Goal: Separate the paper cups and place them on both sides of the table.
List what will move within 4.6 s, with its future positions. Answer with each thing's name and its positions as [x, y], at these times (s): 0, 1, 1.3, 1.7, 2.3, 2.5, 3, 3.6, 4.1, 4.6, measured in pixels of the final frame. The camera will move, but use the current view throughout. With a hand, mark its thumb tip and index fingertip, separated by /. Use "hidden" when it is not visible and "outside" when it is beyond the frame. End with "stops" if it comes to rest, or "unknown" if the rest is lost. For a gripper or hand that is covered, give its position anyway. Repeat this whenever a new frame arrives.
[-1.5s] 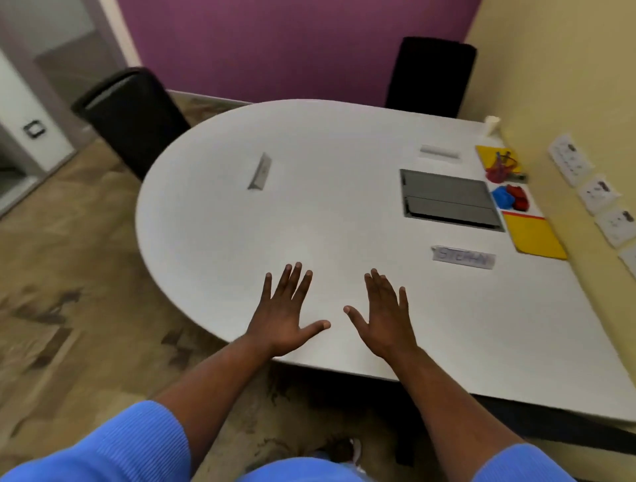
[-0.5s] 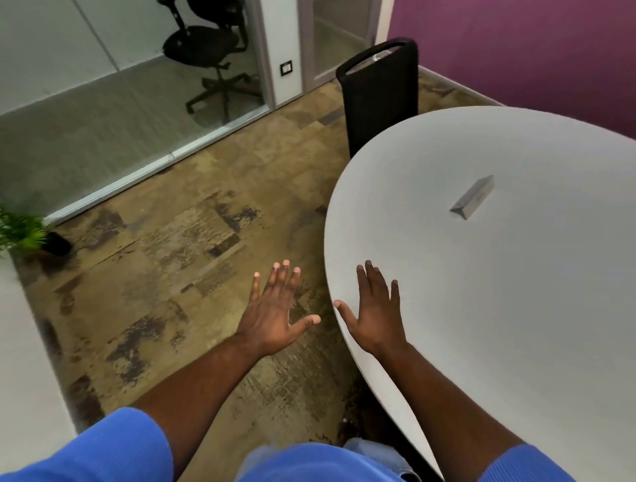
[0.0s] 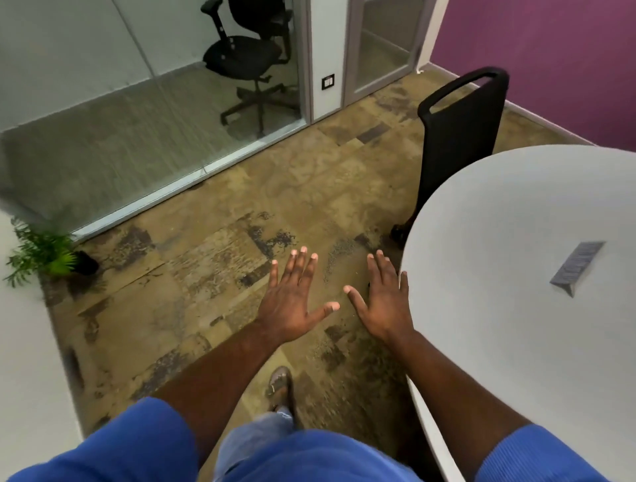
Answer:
left hand: [332, 298]/[309, 249] [336, 97]/[331, 77] [352, 74]/[354, 62] [393, 39]/[402, 28] [491, 21]/[504, 8] [523, 21]/[537, 10] outside outside outside outside
right hand: [346, 280]/[369, 251] [347, 99]/[368, 92] [364, 80]/[386, 78] [405, 48]/[428, 49] [500, 31]/[522, 34] [533, 33]/[557, 38] outside outside outside outside

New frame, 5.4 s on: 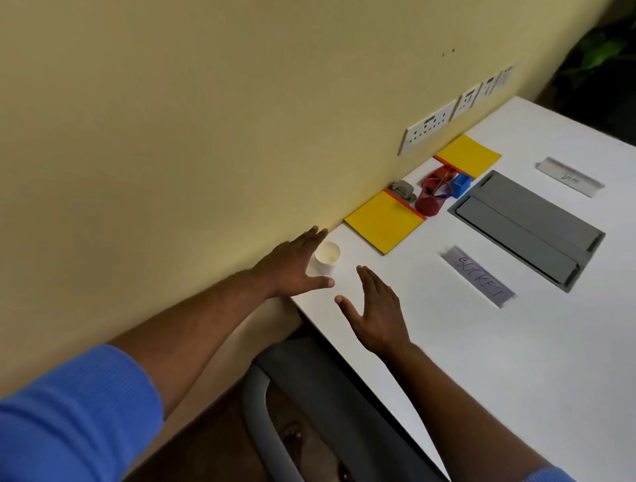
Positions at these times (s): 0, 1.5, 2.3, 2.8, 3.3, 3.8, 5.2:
white paper cup: [327, 255] [414, 256] outside outside outside outside [580, 320]
white paper cup: hidden [416, 266] outside outside outside outside outside
white paper cup: [325, 262] [408, 271] outside outside outside outside outside
left hand: [333, 280]/[321, 227] [422, 289]/[420, 243] outside outside outside outside outside
right hand: [338, 291]/[359, 265] [413, 292]/[441, 250] outside outside outside outside outside

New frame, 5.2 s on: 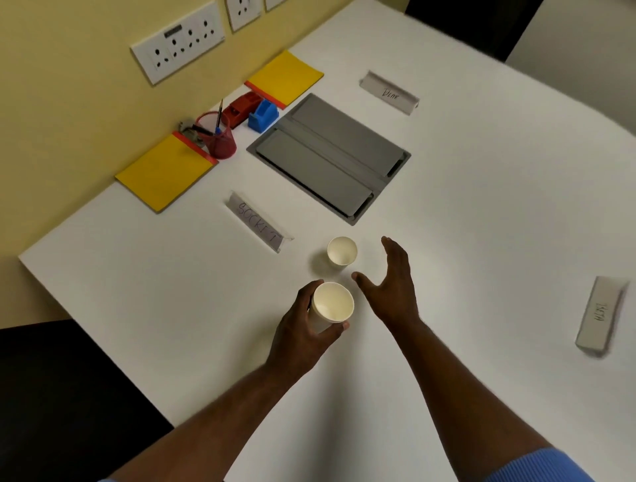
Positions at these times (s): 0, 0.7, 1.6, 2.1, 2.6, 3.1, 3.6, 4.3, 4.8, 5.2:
white paper cup: [332, 303] outside hidden hidden hidden hidden hidden outside outside outside
white paper cup: [327, 312] [405, 420] hidden hidden hidden hidden hidden hidden hidden hidden
left hand: [353, 328]/[324, 282] [441, 460]/[408, 364] outside outside outside unknown
right hand: [356, 274]/[389, 239] [435, 420]/[467, 361] outside outside unknown

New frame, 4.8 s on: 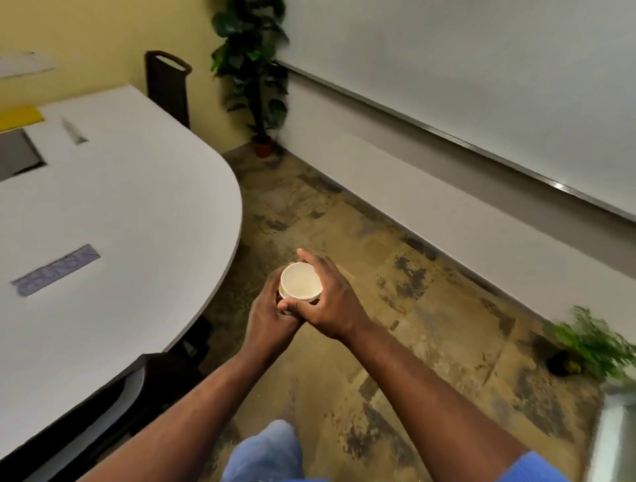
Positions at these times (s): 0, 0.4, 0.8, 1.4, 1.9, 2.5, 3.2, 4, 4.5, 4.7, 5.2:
white paper cup: [301, 283] [270, 203] [242, 157] [197, 144] [149, 148] [112, 162] [111, 206] [116, 209] stops
white paper cup: hidden hidden hidden hidden [159, 153] [132, 170] [123, 183] [120, 152] [158, 121] [171, 113] [205, 103]
left hand: [311, 301]/[295, 263] [281, 207]/[265, 177] [255, 160]/[235, 138] [213, 138]/[184, 136] [171, 145]/[142, 146] [141, 158]/[116, 175] [129, 172]/[109, 191] [131, 144]/[105, 156] [166, 117]/[142, 118] [181, 110]/[155, 109] [216, 101]/[192, 100]
right hand: [277, 299]/[297, 246] [255, 211]/[260, 175] [234, 161]/[230, 134] [203, 142]/[176, 125] [154, 140]/[125, 128] [115, 161]/[92, 150] [121, 204]/[91, 197] [136, 173]/[102, 162] [155, 133]/[132, 122] [165, 114]/[144, 109] [213, 105]/[188, 96]

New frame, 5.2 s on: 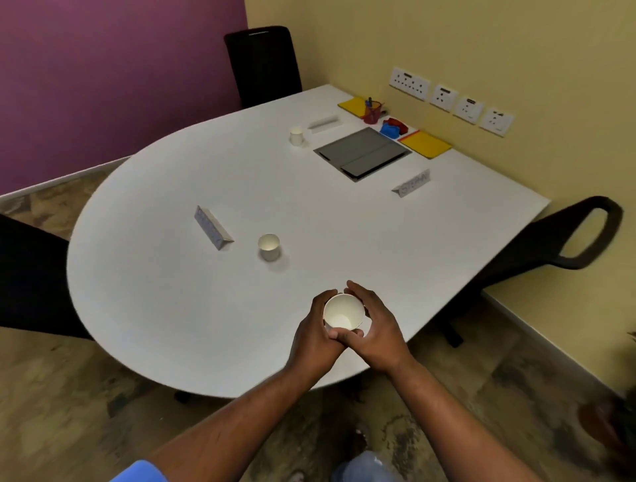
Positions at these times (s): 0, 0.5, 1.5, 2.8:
white paper cup: [344, 314] [472, 284] [565, 172] [509, 159]
left hand: [369, 333]/[341, 291] [486, 307]/[459, 272] [578, 184]/[556, 163] [520, 165]/[500, 156]
right hand: [333, 331]/[352, 282] [464, 294]/[481, 253] [564, 182]/[562, 148] [513, 164]/[500, 147]

